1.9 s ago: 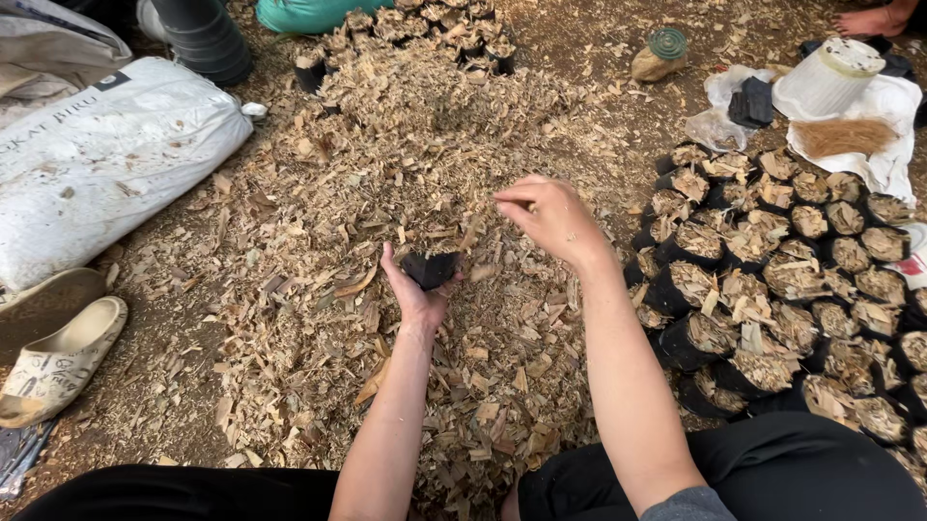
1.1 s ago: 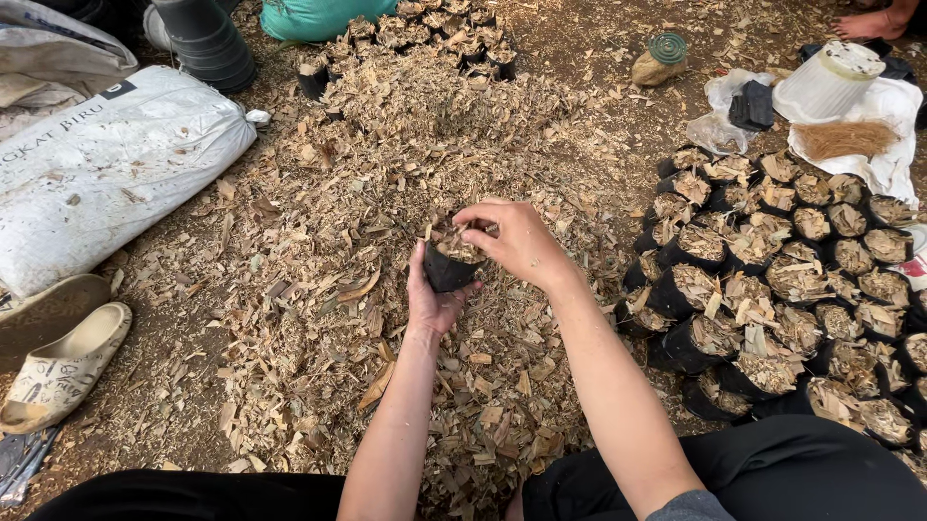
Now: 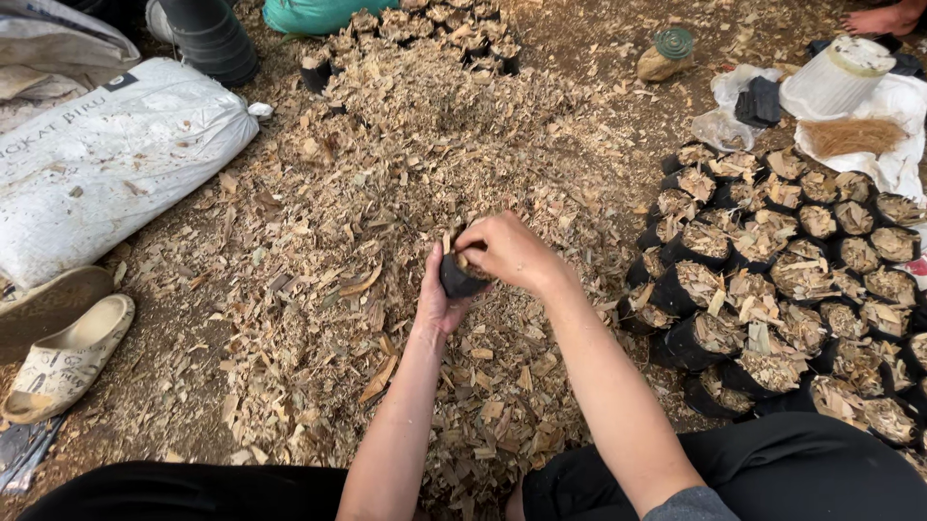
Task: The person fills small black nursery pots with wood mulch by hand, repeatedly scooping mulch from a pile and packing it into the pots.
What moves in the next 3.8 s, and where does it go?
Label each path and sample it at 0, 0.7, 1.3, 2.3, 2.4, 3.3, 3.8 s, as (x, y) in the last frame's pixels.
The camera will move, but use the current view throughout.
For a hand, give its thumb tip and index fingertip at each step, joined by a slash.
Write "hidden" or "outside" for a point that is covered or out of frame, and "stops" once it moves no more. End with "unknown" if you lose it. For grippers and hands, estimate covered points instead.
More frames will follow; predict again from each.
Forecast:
small black plastic nursery pot: (463, 269) (464, 264) (489, 289) stops
left hand: (434, 244)/(465, 240) (435, 242)/(458, 243) (483, 280)/(473, 297) (493, 285)/(470, 295) (491, 284)/(471, 294) (487, 281)/(469, 293) (485, 278)/(467, 292)
right hand: (466, 256)/(457, 256) (485, 247)/(501, 260) (503, 271)/(512, 281) (509, 299)/(507, 285) (502, 304)/(497, 287) (504, 298)/(506, 292) (528, 240)/(527, 238)

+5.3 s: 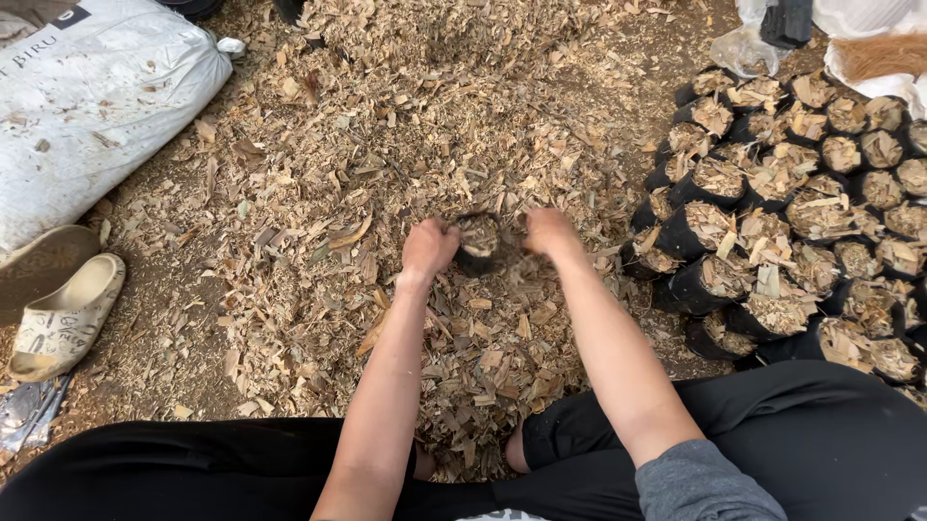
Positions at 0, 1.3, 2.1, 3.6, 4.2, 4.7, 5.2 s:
left hand: (451, 230)/(451, 235) (469, 227)/(461, 241) (469, 242)/(455, 250) (458, 246)/(454, 254) (462, 245)/(454, 250) stops
right hand: (535, 239)/(538, 232) (493, 236)/(492, 232) (527, 215)/(527, 210) (480, 262)/(482, 256) (501, 249)/(519, 252) (548, 259)/(551, 254) (495, 254)/(509, 255)

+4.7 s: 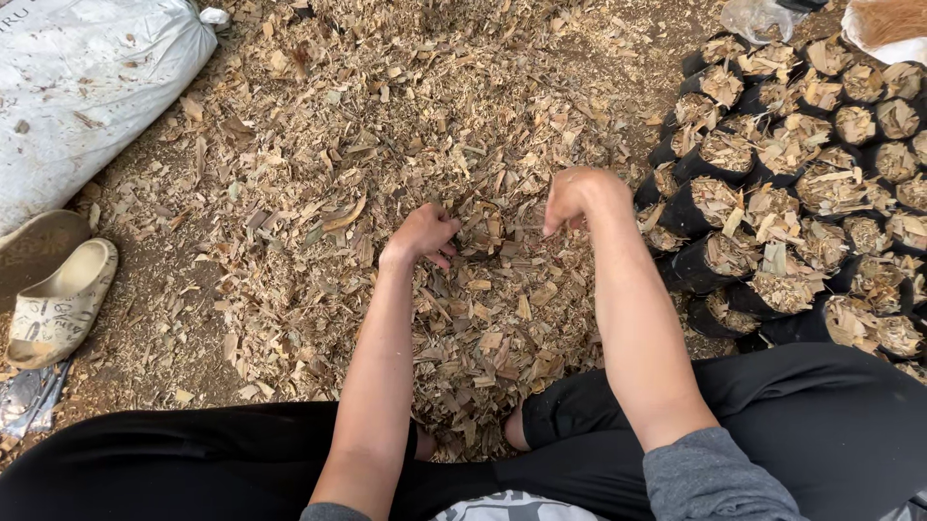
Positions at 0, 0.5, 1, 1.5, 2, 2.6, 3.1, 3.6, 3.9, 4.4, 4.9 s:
small black plastic nursery pot: (479, 234) (483, 235) (506, 217) outside outside (870, 234) (893, 249) stops
small black plastic nursery pot: hidden hidden hidden hidden hidden hidden hidden hidden hidden outside (540, 57)
left hand: (458, 222)/(449, 227) (462, 227)/(453, 230) (461, 210)/(464, 216) (475, 179)/(480, 185) (481, 186)/(486, 196) (481, 184)/(486, 191) (481, 178)/(487, 188) (480, 177)/(489, 184) (478, 170)/(491, 178) (477, 170)/(492, 173) (489, 134)/(552, 146)
right hand: (546, 234)/(550, 229) (493, 230)/(508, 231) (513, 209)/(518, 217) outside/(907, 113) outside/(917, 236) (849, 249)/(864, 253) outside (866, 420)/(883, 417) (841, 447)/(877, 458) outside (566, 97)/(574, 109)

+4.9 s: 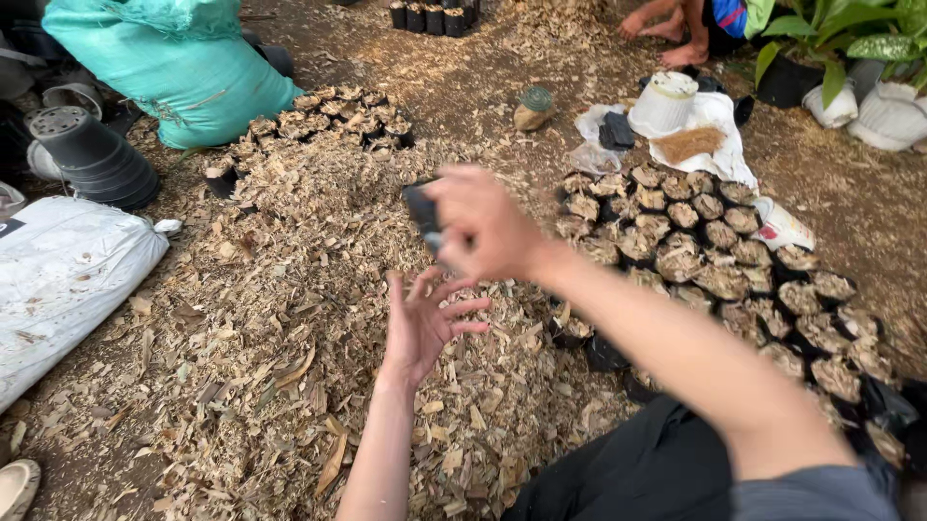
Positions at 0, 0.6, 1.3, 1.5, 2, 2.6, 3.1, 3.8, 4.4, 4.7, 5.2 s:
small black plastic nursery pot: (426, 211) (344, 303) (352, 314) (354, 315) (350, 308) (390, 311) (394, 314) (393, 324) (395, 318) (391, 320) (387, 326)
left hand: (406, 266)/(458, 265) (298, 304)/(331, 288) (315, 301)/(350, 299) (318, 298)/(352, 300) (309, 301)/(341, 300) (342, 294)/(370, 286) (344, 287)/(375, 274) (350, 294)/(379, 283) (359, 303)/(383, 284) (350, 304)/(383, 284) (345, 301)/(383, 290)
right hand: (450, 231)/(458, 237) (354, 328)/(346, 287) (367, 329)/(346, 288) (380, 321)/(346, 291) (389, 303)/(369, 294) (395, 328)/(384, 317) (386, 332)/(368, 305) (387, 327)/(380, 313) (385, 323)/(383, 313) (380, 325)/(376, 316) (385, 342)/(371, 326)

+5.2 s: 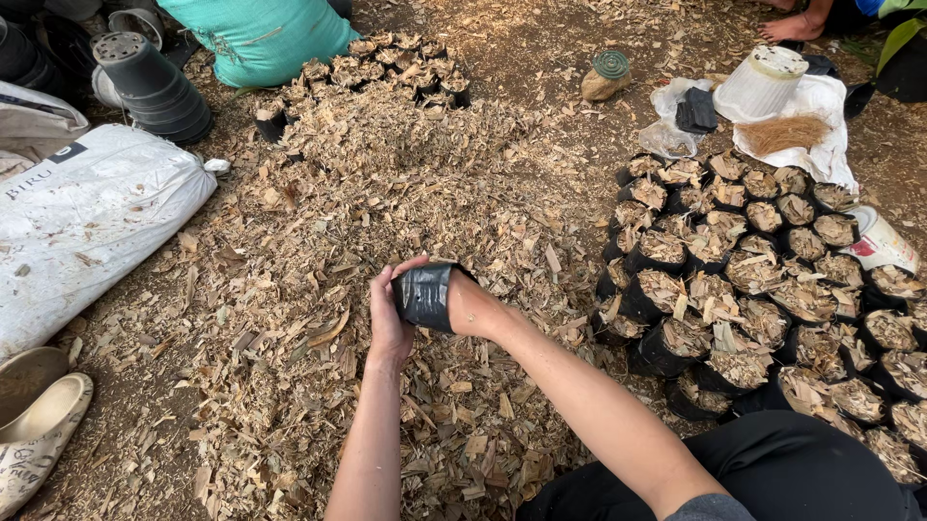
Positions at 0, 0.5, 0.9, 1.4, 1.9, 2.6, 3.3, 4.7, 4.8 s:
small black plastic nursery pot: (426, 297) (427, 295) (411, 290) (370, 269) (341, 265) (311, 256) (312, 254) (431, 278) (433, 279)
handful of wood mulch: hidden hidden hidden hidden hidden hidden (469, 280) (491, 209) (481, 212)
left hand: (386, 266)/(426, 259) (395, 271)/(430, 270) (383, 271)/(415, 264) (326, 276)/(357, 258) (293, 276)/(325, 255) (261, 274)/(302, 240) (261, 275)/(300, 245) (385, 270)/(425, 261) (384, 274)/(426, 262)
right hand: (422, 313)/(410, 295) (437, 305)/(411, 290) (429, 285)/(427, 285) (468, 340)/(473, 296) (470, 313)/(481, 284) (337, 343)/(337, 295) (459, 303)/(479, 268) (476, 226)/(474, 200) (469, 231)/(464, 201)

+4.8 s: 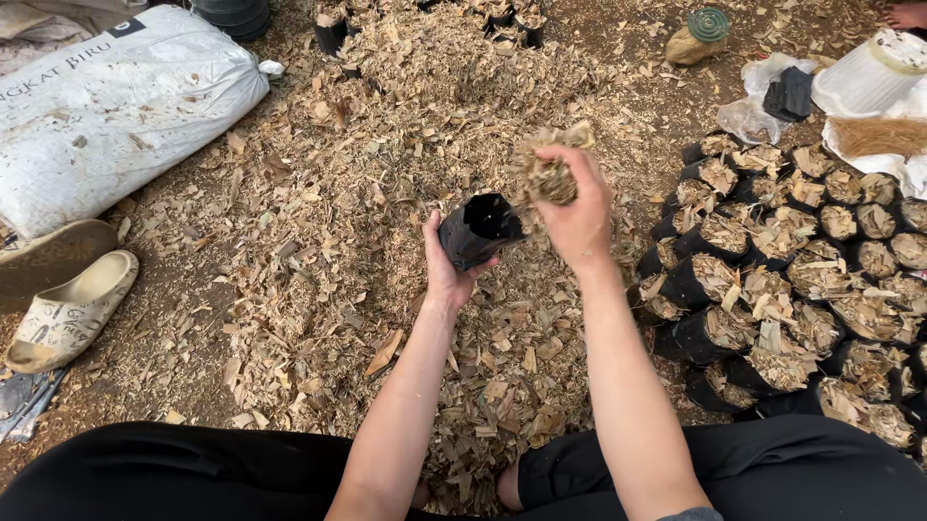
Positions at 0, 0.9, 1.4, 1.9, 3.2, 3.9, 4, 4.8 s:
small black plastic nursery pot: (478, 232) (467, 233) (488, 240) (414, 203) (475, 231) (467, 237) (466, 237) (477, 236)
handful of wood mulch: (550, 171) (488, 217) (495, 226) (415, 197) hidden hidden hidden hidden
left hand: (430, 216)/(473, 212) (426, 213)/(471, 210) (452, 219)/(492, 222) (372, 194)/(412, 180) (435, 217)/(467, 210) (439, 215)/(470, 215) (434, 214)/(467, 213) (439, 216)/(478, 213)
right hand: (532, 189)/(535, 155) (487, 231)/(481, 222) (518, 223)/(520, 234) (520, 219)/(518, 214) (482, 200)/(486, 172) (483, 234)/(472, 228) (473, 241)/(464, 242) (510, 216)/(515, 212)

